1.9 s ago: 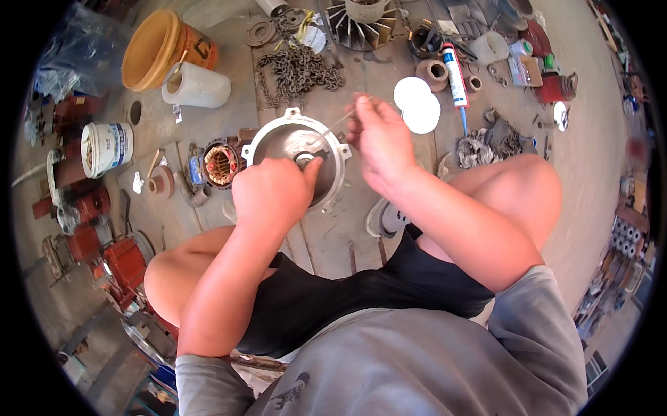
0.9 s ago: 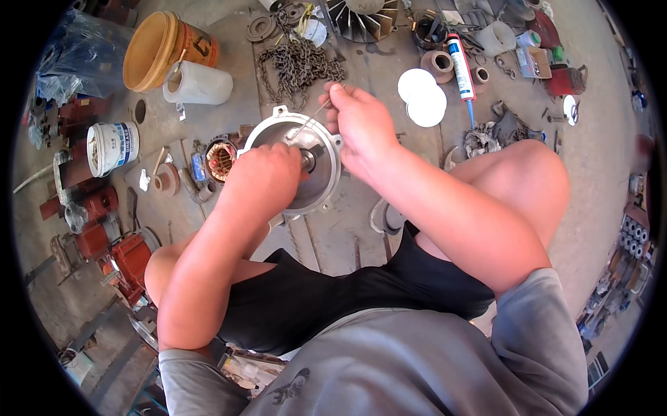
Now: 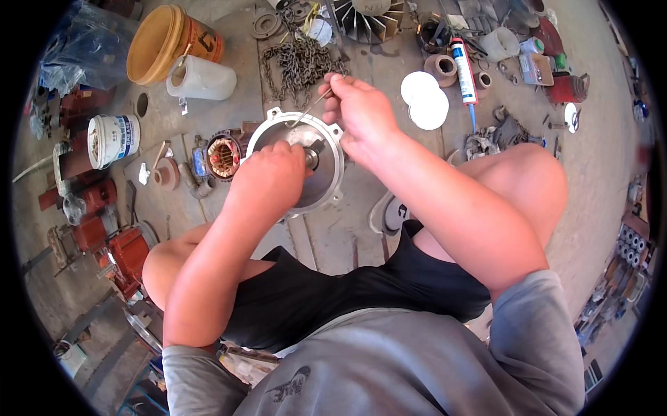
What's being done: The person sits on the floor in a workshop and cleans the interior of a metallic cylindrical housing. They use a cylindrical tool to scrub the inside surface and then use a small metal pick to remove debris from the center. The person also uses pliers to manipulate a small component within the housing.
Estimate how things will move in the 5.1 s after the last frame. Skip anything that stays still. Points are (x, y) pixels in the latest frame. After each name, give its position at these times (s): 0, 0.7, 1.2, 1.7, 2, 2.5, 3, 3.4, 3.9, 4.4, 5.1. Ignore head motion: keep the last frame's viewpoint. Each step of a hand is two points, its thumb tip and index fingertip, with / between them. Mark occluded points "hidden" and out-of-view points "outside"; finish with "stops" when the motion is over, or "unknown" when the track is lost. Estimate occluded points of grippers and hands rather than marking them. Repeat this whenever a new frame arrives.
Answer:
cylindrical metal housing with lugged rim: (294, 161) (298, 165) (297, 164) (297, 163) (299, 165) (302, 161) (300, 165) (302, 164) (296, 162) (299, 160) (309, 156)
thin metal hex key: (310, 108) (317, 166) (321, 161) (316, 155) (315, 158) (317, 162) (319, 165) (324, 174) (322, 172) (322, 176) (321, 180)
left hand: (306, 173)/(286, 165) (310, 184)/(297, 155) (308, 185)/(294, 152) (309, 182)/(298, 153) (310, 181)/(301, 158) (316, 173)/(302, 161) (314, 175)/(306, 162) (307, 179)/(307, 162) (308, 175)/(304, 159) (309, 176)/(310, 158) (314, 173)/(314, 159)
right hand: (334, 75)/(327, 78) (342, 185)/(332, 176) (343, 191)/(331, 184) (337, 172)/(329, 166) (336, 178)/(331, 173) (350, 186)/(336, 184) (352, 195)/(339, 190) (339, 217)/(336, 210) (335, 219)/(330, 213) (336, 217)/(330, 210) (333, 211)/(328, 205)

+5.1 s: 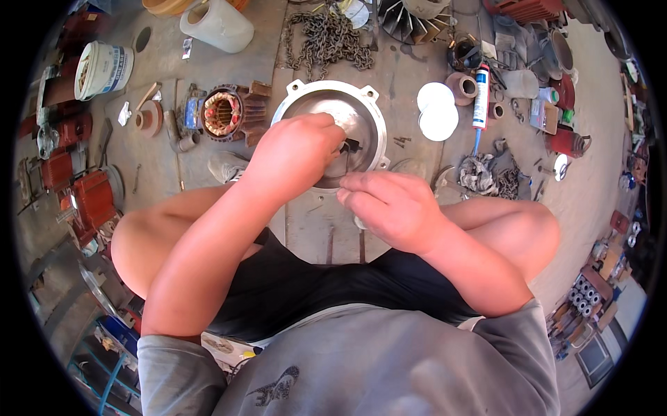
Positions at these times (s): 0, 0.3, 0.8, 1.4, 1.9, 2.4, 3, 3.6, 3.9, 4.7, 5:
thin metal hex key: (346, 167) (343, 165) hidden hidden (351, 117) hidden hidden hidden (351, 159) (350, 164) hidden
left hand: (329, 155)/(334, 141) (332, 152)/(333, 138) (329, 153)/(330, 139) (329, 153)/(329, 135) (332, 151)/(334, 137) (331, 154)/(332, 137) (331, 149)/(326, 138) (326, 157)/(332, 131) (323, 159)/(328, 132) (335, 162)/(346, 143) (333, 166)/(346, 157)
right hand: (351, 203)/(349, 196) (349, 198)/(344, 190) (357, 169)/(355, 163) (352, 136)/(358, 130) (350, 104)/(368, 91) (344, 107)/(349, 94) (341, 118)/(348, 108) (359, 186)/(364, 179) (357, 208)/(359, 200) (361, 209)/(361, 203) (362, 202)/(360, 197)

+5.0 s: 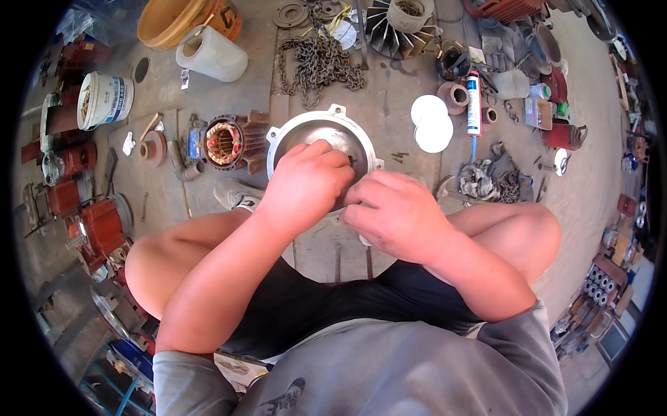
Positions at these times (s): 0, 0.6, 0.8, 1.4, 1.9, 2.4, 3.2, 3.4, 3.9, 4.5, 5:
left hand: (332, 188)/(343, 179) (334, 185)/(341, 181) (338, 183)/(342, 178) (341, 182)/(344, 177) (331, 176)/(338, 160) (324, 174)/(324, 164) (323, 173)/(325, 165) (321, 173)/(324, 164) (330, 174)/(327, 162) stops
right hand: (360, 221)/(357, 217) (351, 224)/(357, 220) (354, 221)/(359, 218) (354, 224)/(358, 217) (358, 221)/(363, 216) (354, 223)/(359, 219) (357, 217)/(361, 212) (355, 216)/(359, 209) (344, 209)/(342, 182) (346, 188)/(358, 179) (341, 184)/(355, 171)

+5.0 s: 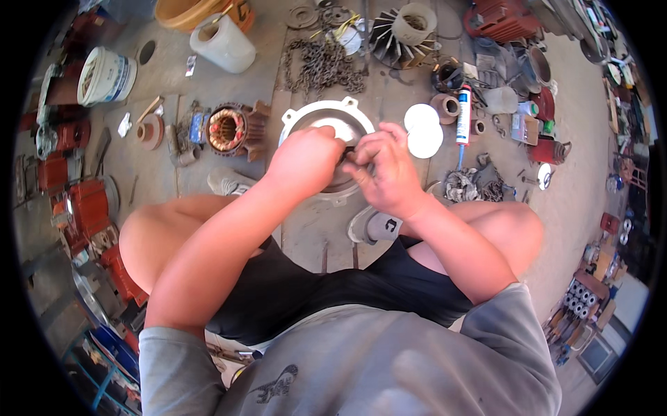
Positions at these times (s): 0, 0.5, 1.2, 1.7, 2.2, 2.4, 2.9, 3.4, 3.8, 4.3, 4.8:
cylindrical metal housing with lugged rim: (327, 149) (314, 148) (316, 147) (323, 139) (321, 140) (326, 140) (326, 152) (342, 144) (348, 143) (340, 154) (339, 151)
thin metal hex key: hidden hidden (419, 121) (353, 179) (318, 211) hidden hidden hidden hidden hidden hidden
left hand: (329, 165)/(331, 156) (324, 163)/(324, 152) (330, 162)/(312, 152) (335, 137)/(304, 141) (321, 133)/(308, 137) (331, 135)/(311, 136) (304, 109)/(281, 94) (311, 136)/(314, 117) (316, 140)/(311, 117) (318, 141)/(293, 97) (316, 108)/(309, 87)
right hand: (344, 172)/(360, 159) (347, 187)/(335, 178) (410, 119)/(403, 119) (356, 139)/(350, 156) (325, 222)/(325, 216) (367, 186)/(365, 183) (366, 126)/(383, 122) (336, 151)/(352, 145) (354, 159)/(362, 138) (395, 85)/(405, 63) (355, 79)/(356, 66)

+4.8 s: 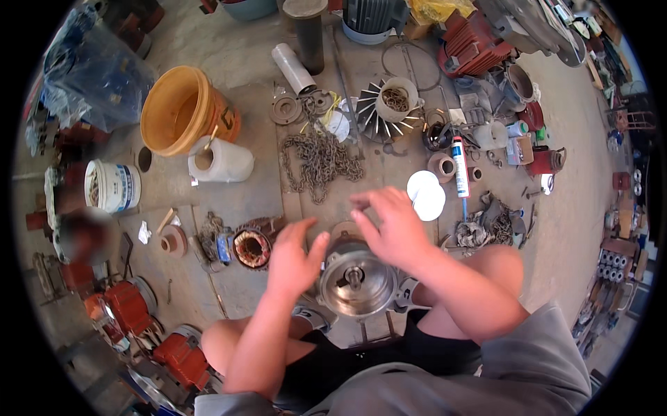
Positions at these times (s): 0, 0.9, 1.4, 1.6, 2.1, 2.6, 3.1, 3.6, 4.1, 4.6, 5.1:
small metal piece: hidden hidden hidden hidden hidden hidden hidden hidden (495, 172) (503, 201) (504, 260)
left hand: (326, 241)/(315, 219) (288, 257)/(266, 258) (209, 282)/(189, 275) (214, 258)/(191, 250) (325, 258)/(269, 236) (492, 343)/(456, 342) (544, 314)/(533, 309) (522, 284)/(515, 279) (519, 276)/(513, 274) (508, 257)/(502, 253) (506, 265)/(498, 254)
right hand: (354, 220)/(352, 205) (489, 351)/(487, 349) outside outside outside (482, 389)/(483, 386) (541, 282)/(541, 276) (499, 177)/(498, 163) (495, 177)/(494, 173) (509, 195)/(502, 199) (506, 256)/(498, 264)

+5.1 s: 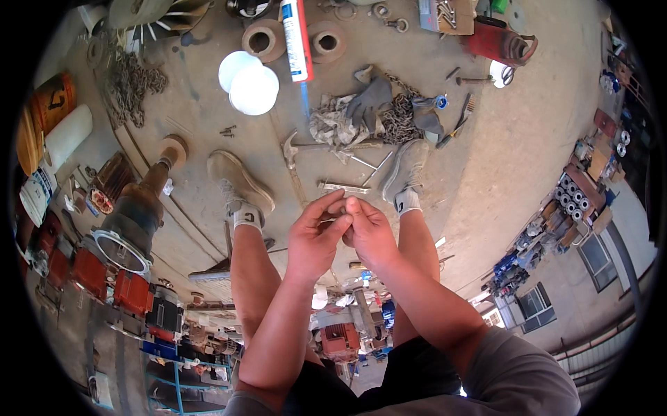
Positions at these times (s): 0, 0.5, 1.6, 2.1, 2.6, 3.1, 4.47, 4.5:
thin metal hex key: hidden (349, 220) hidden hidden (145, 255) stops
claw hammer with black handle: (323, 147) (323, 147) (365, 194) (423, 205) (432, 292) (314, 390) (142, 276) (141, 271)
small metal piece: (345, 205) (315, 205) hidden hidden hidden hidden (120, 271) (119, 266)
left hand: (346, 215)/(339, 190) (302, 208)/(302, 195) (233, 267)/(223, 263) (237, 263)/(233, 256) (225, 231)/(225, 222) (143, 282)/(139, 269) (136, 257)/(117, 237) (137, 256)/(117, 237)
right hand: (351, 198)/(334, 209) (319, 190)/(317, 186) (373, 171)/(369, 167) (445, 177)/(437, 168) (483, 260)/(478, 229) (313, 411)/(306, 406) (118, 276)/(121, 264) (120, 272)/(123, 260)

